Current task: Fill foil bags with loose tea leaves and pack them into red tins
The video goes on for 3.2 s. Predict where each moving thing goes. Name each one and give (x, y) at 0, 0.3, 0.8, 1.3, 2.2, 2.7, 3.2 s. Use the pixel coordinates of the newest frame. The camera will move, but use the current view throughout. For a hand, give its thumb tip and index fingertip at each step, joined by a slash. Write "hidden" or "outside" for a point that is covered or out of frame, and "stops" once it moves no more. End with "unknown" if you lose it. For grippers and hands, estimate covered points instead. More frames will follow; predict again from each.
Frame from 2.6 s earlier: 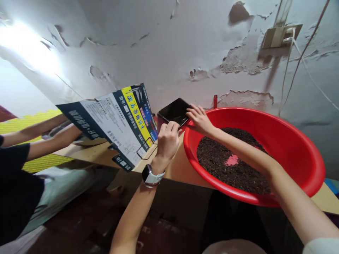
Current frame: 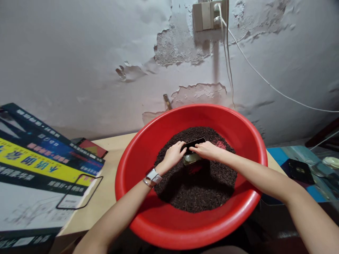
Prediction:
black tin lid: (193, 144) (193, 145) (218, 130) (216, 146) stops
translucent plastic liner bag: (191, 158) (191, 158) (191, 158) (191, 158) (198, 134) (185, 137) (182, 119)
left hand: (185, 148)/(186, 146) (183, 146)/(186, 146) (183, 149)/(186, 146) (187, 148)/(188, 147) (171, 132)/(171, 130) (160, 126)/(160, 128) unknown
right hand: (196, 152)/(192, 150) (195, 147)/(194, 145) (216, 126)/(220, 122) (193, 163)/(194, 158) (247, 103)/(240, 109) (232, 104)/(229, 108) (218, 111)/(207, 116)

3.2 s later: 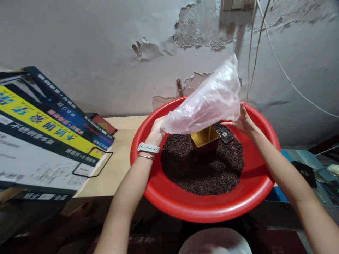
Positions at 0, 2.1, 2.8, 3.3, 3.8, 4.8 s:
translucent plastic liner bag: (208, 102) (212, 117) (208, 138) (207, 140) (205, 140) (207, 138)
right hand: (238, 101)/(223, 106) (207, 98)/(208, 102) (215, 127)/(211, 128) (212, 139)/(209, 127) (212, 142)/(204, 127) (211, 126)/(212, 128)

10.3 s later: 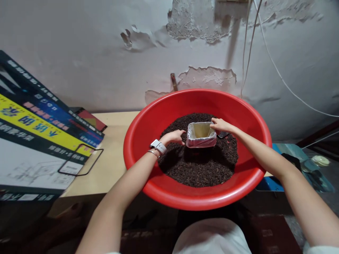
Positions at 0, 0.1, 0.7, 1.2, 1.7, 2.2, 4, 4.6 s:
red rectangular tea tin: (201, 138) (201, 138) (201, 139) (205, 152) (202, 141) (206, 135) (207, 130) (207, 129)
translucent plastic liner bag: (201, 135) (201, 135) (201, 136) (205, 151) (202, 137) (206, 129) (208, 124) (208, 123)
right hand: (211, 126)/(212, 127) (211, 127)/(212, 127) (212, 129)/(211, 128) (219, 151)/(216, 147) (209, 132)/(213, 136) (212, 122)/(217, 128) (220, 121)/(222, 127) (219, 122)/(222, 128)

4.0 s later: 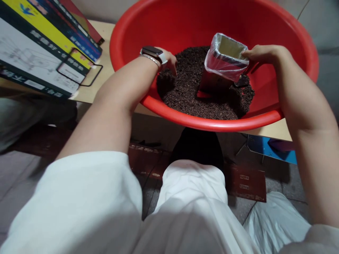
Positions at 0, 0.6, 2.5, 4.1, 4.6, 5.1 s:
red rectangular tea tin: (221, 68) (221, 66) (215, 71) (213, 73) (213, 73) (212, 80)
translucent plastic liner bag: (226, 58) (225, 56) (217, 64) (215, 66) (215, 67) (215, 76)
left hand: (180, 77)/(177, 69) (187, 54)/(185, 38) (194, 66)/(193, 58) (194, 108)/(189, 96) (199, 110)/(200, 100) (228, 55)/(233, 50)
right hand: (243, 57)/(242, 69) (243, 57)/(242, 69) (230, 60)/(232, 73) (230, 60)/(230, 75) (230, 61)/(231, 76) (229, 66)/(230, 77)

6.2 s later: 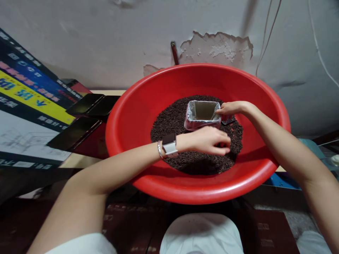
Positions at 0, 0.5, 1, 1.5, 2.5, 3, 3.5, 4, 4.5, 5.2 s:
red rectangular tea tin: (203, 117) (204, 123) (204, 123) (204, 122) (204, 131) (204, 129) (204, 127) (203, 124) (203, 125) (203, 132)
translucent plastic liner bag: (203, 115) (204, 122) (204, 122) (204, 121) (204, 129) (204, 127) (204, 125) (203, 122) (203, 121) (203, 129)
left hand: (226, 150)/(224, 151) (209, 175)/(218, 148) (207, 168)/(217, 150) (207, 167)/(216, 150) (218, 119)/(222, 108) (210, 116)/(217, 105) (205, 111)/(206, 113) (231, 168)/(235, 163) (211, 175)/(223, 162) (215, 119)/(222, 117)
right hand: (216, 114)/(220, 121) (217, 123)/(208, 110) (217, 121)/(211, 114) (218, 121)/(211, 113) (218, 121)/(211, 114) (217, 120)/(208, 109) (217, 121)/(211, 113) stops

